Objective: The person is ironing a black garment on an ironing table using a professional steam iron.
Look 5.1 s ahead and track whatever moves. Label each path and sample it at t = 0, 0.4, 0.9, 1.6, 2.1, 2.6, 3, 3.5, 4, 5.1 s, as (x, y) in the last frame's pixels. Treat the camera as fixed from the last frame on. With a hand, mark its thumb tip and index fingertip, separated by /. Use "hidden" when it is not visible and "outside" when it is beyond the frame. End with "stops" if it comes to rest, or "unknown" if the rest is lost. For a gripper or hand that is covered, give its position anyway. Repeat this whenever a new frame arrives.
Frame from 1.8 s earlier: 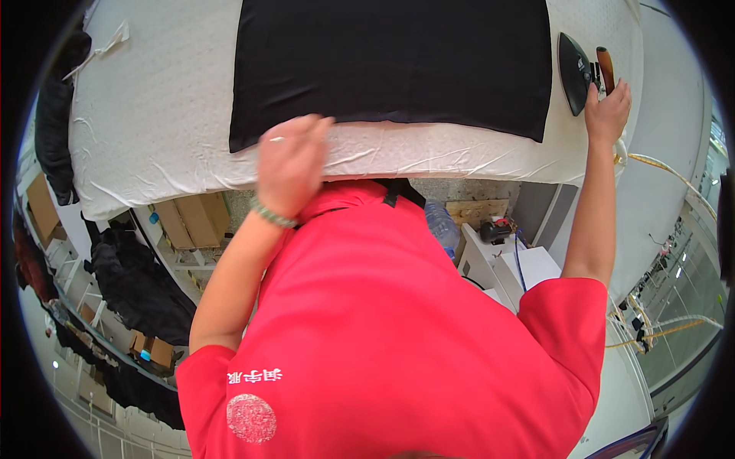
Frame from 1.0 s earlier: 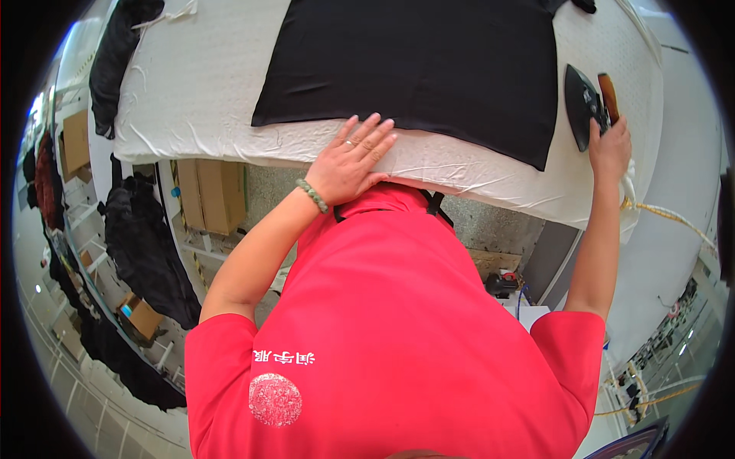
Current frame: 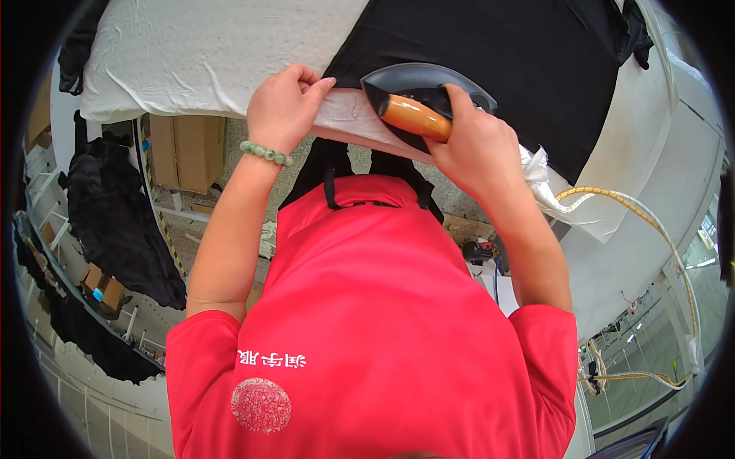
steam iron with wooden handle: (425, 101) (399, 101) (449, 121) (518, 166) (449, 123) (367, 97) (366, 107) (374, 96) outside (471, 64)
black long-sleeved blouse: (494, 40) (493, 42) (487, 53) (495, 69) (504, 49) (510, 20) (518, 8) outside outside (514, 10)
left hand: (329, 83)/(313, 86) (327, 84)/(314, 84) (318, 84)/(307, 85) (310, 81)/(297, 85) (312, 81)/(299, 88) (308, 43)/(300, 42) outside outside outside outside
right hand: (435, 132)/(455, 91) (405, 135)/(424, 94) (461, 151)/(474, 124) (525, 181)/(546, 159) (442, 159)/(470, 118) (345, 140)/(387, 91) (344, 157)/(391, 99) (348, 158)/(397, 87) outside (474, 79)/(511, 71)

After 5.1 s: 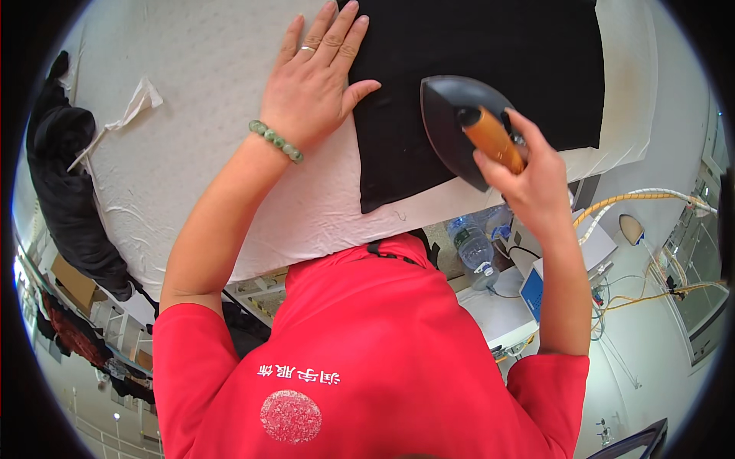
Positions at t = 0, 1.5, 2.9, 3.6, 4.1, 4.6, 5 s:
steam iron with wooden handle: (471, 129) (583, 136) (547, 177) (508, 170) (609, 99) (630, 103) (630, 103)
black long-sleeved blouse: (482, 40) (491, 81) (480, 94) (476, 84) (467, 59) (497, 30) (553, 52)
left hand: (363, 76)/(370, 30) (367, 145)/(332, 157) (343, 144)/(324, 155) (339, 141)/(317, 152) (347, 172)/(334, 185) (342, 201)/(321, 194) (380, 237)/(354, 227)
right hand: (482, 155)/(508, 114) (586, 153)/(597, 127) (556, 204)/(563, 166) (524, 204)/(527, 168) (618, 105)/(622, 102) (577, 126)/(582, 120) (646, 150)/(645, 135)

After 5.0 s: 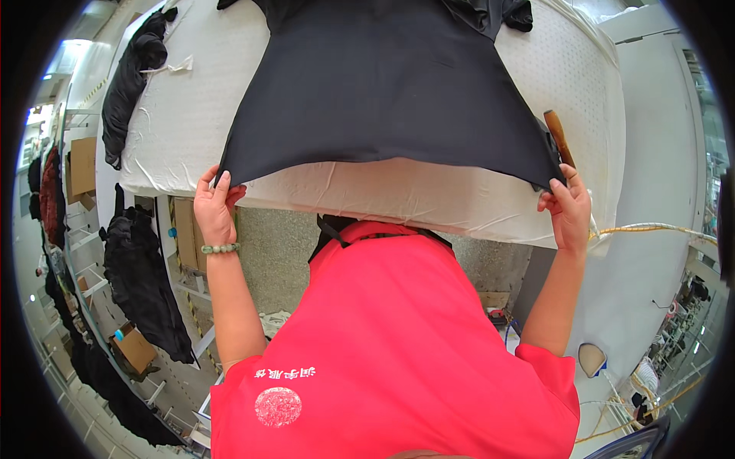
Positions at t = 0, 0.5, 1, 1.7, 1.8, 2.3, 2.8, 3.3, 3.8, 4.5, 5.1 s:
black long-sleeved blouse: (385, 69) (383, 96) (386, 90) (386, 90) (386, 90) (386, 90) (383, 70) (377, 97) (371, 138) (374, 122) (380, 123)
left hand: (226, 174)/(221, 166) (261, 185)/(249, 170) (363, 40)/(365, 19) (374, 107)/(370, 71) (354, 145)/(349, 108) (305, 170)/(297, 149) (243, 145)/(245, 155) (208, 193)/(211, 195) (211, 195)/(222, 187) (246, 133)/(249, 128) (309, 62)/(303, 53)
right hand: (553, 180)/(555, 167) (505, 193)/(520, 179) (402, 44)/(414, 19) (413, 78)/(431, 48) (437, 118)/(457, 88) (491, 169)/(512, 156) (507, 156)/(508, 152) (558, 188)/(556, 170) (531, 210)/(523, 193) (507, 112)/(508, 110) (472, 79)/(472, 69)

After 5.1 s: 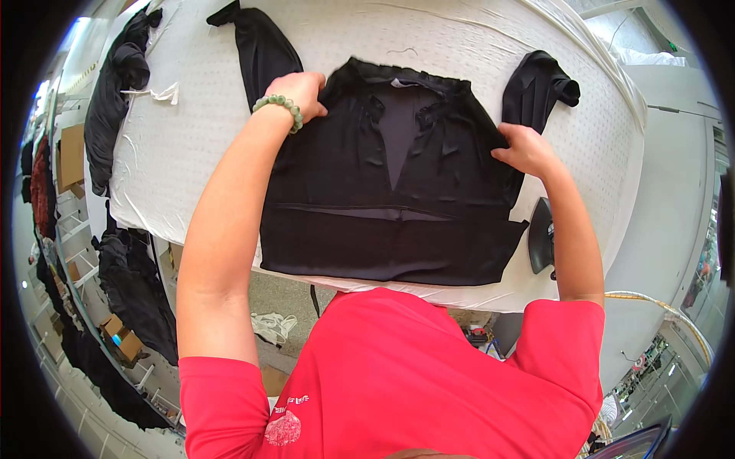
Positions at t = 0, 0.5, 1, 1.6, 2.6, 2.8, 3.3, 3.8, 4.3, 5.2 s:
black long-sleeved blouse: (393, 184) (171, 176) (188, 398) (188, 386) (132, 327) (136, 307) (135, 296) stops
left hand: (318, 108)/(311, 92) (81, 290)/(72, 277) (216, 437)/(206, 439) (226, 434)/(215, 434) (128, 364)/(128, 365) (120, 338)/(119, 340) (184, 338)/(175, 333) (169, 327)/(165, 323) (192, 298)/(192, 290) (127, 138)/(106, 147)

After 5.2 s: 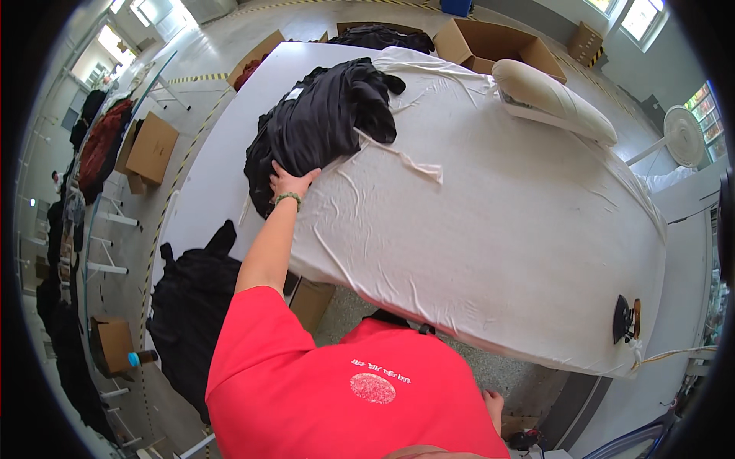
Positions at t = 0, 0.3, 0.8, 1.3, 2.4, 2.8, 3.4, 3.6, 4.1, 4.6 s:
black long-sleeved blouse: (322, 115) (315, 114) (310, 104) (348, 136) (534, 267) (513, 270) (658, 198) (619, 253) (617, 308) (564, 292)
left hand: (311, 173)/(273, 164) (277, 136)/(268, 141) (248, 131)/(246, 118) (368, 168)/(362, 154) (527, 304)/(528, 291) (498, 188)/(497, 185) (258, 53)/(249, 56) (326, 159)/(313, 155) (416, 98)/(382, 96) (546, 317)/(550, 307)
right hand: (483, 390)/(484, 389) (485, 387)/(485, 386) (483, 367)/(482, 366) (490, 382)/(490, 380) (573, 328)/(572, 322) (572, 260)/(574, 255) (710, 298)/(711, 293) (682, 326)/(682, 319) (657, 367)/(657, 363) (639, 342)/(638, 335)

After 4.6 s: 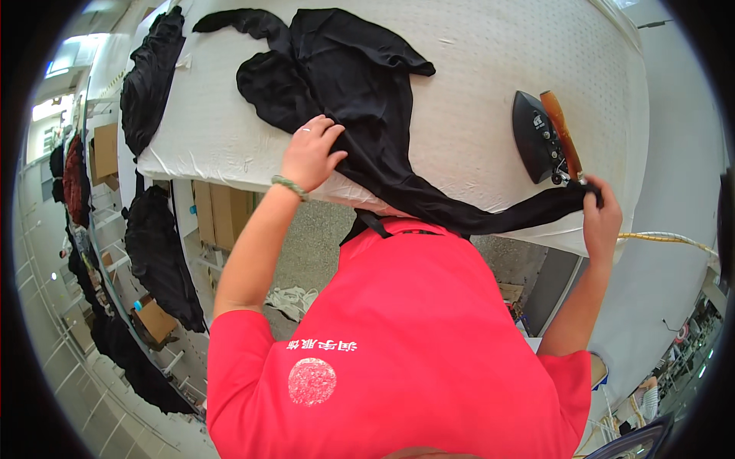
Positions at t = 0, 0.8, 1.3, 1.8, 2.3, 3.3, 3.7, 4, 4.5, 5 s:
steam iron with wooden handle: (543, 137) (562, 125) (581, 127) stops
black long-sleeved blouse: (350, 98) (349, 107) (352, 104) (321, 130) (277, 20) (285, 62) (286, 54) (284, 57) (323, 56) (356, 60)
left hand: (335, 140)/(334, 125) (331, 147)/(317, 141) (327, 172)/(309, 175) (155, 176)/(160, 173) outside (244, 141)/(237, 143) (242, 134)/(236, 139) (241, 140)/(236, 140) (474, 187)/(467, 183) (504, 160)/(514, 159)
right hand: (593, 191)/(590, 176) (561, 105)/(582, 86) (538, 110)/(541, 98) (641, 195)/(634, 181) (675, 83)/(681, 78) (549, 186)/(542, 177) (548, 187)/(537, 176) (512, 190)/(506, 195) (476, 213)/(475, 204) (473, 207)/(471, 201)

